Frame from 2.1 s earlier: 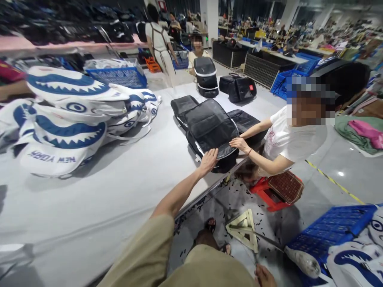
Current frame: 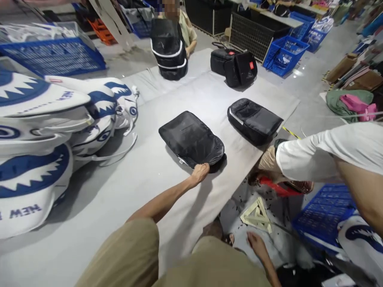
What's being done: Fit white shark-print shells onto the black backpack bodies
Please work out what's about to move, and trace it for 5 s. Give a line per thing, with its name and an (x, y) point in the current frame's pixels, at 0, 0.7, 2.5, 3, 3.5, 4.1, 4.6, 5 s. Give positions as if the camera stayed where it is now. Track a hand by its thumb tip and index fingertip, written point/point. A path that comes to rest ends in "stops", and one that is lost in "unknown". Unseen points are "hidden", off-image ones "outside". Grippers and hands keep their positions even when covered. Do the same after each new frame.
black backpack body with dark trim: (191, 142) outside hidden hidden hidden hidden hidden hidden
white shark-print backpack with black lining: (166, 40) (166, 40) (154, 94) (153, 139) (217, 272) outside (272, 202) (270, 199)
white shark-print backpack with black lining: (172, 68) (172, 68) (172, 134) (180, 183) (182, 199) stops
left hand: (205, 169)/(206, 165) (238, 272)/(245, 251) (165, 127)/(168, 127) (185, 167)/(185, 168) (232, 285)/outside outside (268, 226)/(266, 209) (265, 197)/(263, 186)

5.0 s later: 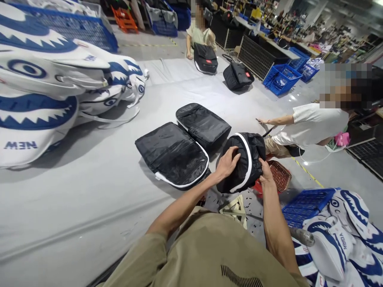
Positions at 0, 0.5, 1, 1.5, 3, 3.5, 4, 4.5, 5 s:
white shark-print backpack with black lining: (242, 162) (243, 163) (243, 162) (241, 159) (230, 172) (233, 176) (242, 164) (270, 229) (312, 248)
left hand: (238, 155)/(239, 149) (241, 161)/(240, 163) (224, 160)/(223, 162) (241, 166)/(236, 168) (201, 163)/(201, 165) (215, 180)/(219, 169) (230, 183)/(231, 180) (255, 242)/(264, 249) (312, 225)/(320, 225)
right hand: (256, 157)/(255, 156) (258, 161)/(257, 159) (260, 157)/(261, 154) (255, 151)/(257, 151) (254, 159)/(254, 158) (254, 155)/(250, 154) (252, 165)/(261, 155) (310, 256)/(302, 249) (347, 262)/(340, 272)

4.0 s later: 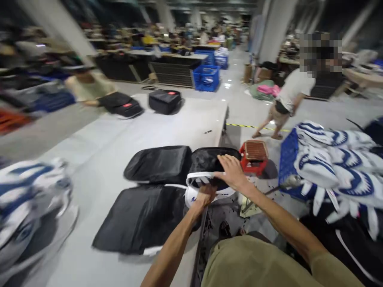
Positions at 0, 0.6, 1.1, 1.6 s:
white shark-print backpack with black lining: (212, 174) (267, 205) (301, 190) (294, 175)
left hand: (217, 196)/(218, 191) (265, 226)/(275, 225) (291, 172)/(296, 167) (292, 158)/(283, 163)
right hand: (217, 170)/(218, 157) (300, 200)/(293, 199) (324, 178)/(326, 188) (300, 152)/(303, 162)

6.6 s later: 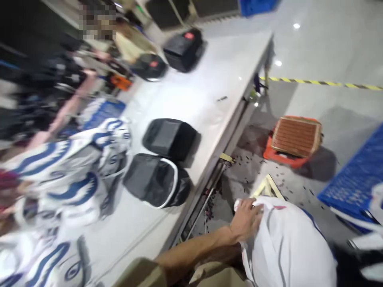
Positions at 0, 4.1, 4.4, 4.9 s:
white shark-print backpack with black lining: (287, 243) outside hidden hidden
white shark-print backpack with black lining: (156, 181) (156, 181) (156, 181) (105, 204)

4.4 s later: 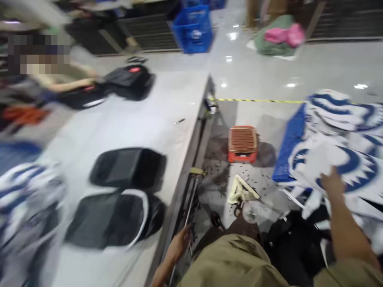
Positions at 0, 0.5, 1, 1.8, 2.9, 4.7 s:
white shark-print backpack with black lining: (114, 219) (74, 250) outside (51, 283) outside outside

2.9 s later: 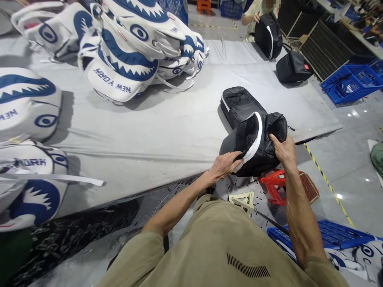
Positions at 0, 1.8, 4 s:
white shark-print backpack with black lining: (253, 144) (263, 165) (330, 258)
right hand: (270, 135)/(273, 137) (273, 165)/(275, 160) (371, 284)/outside

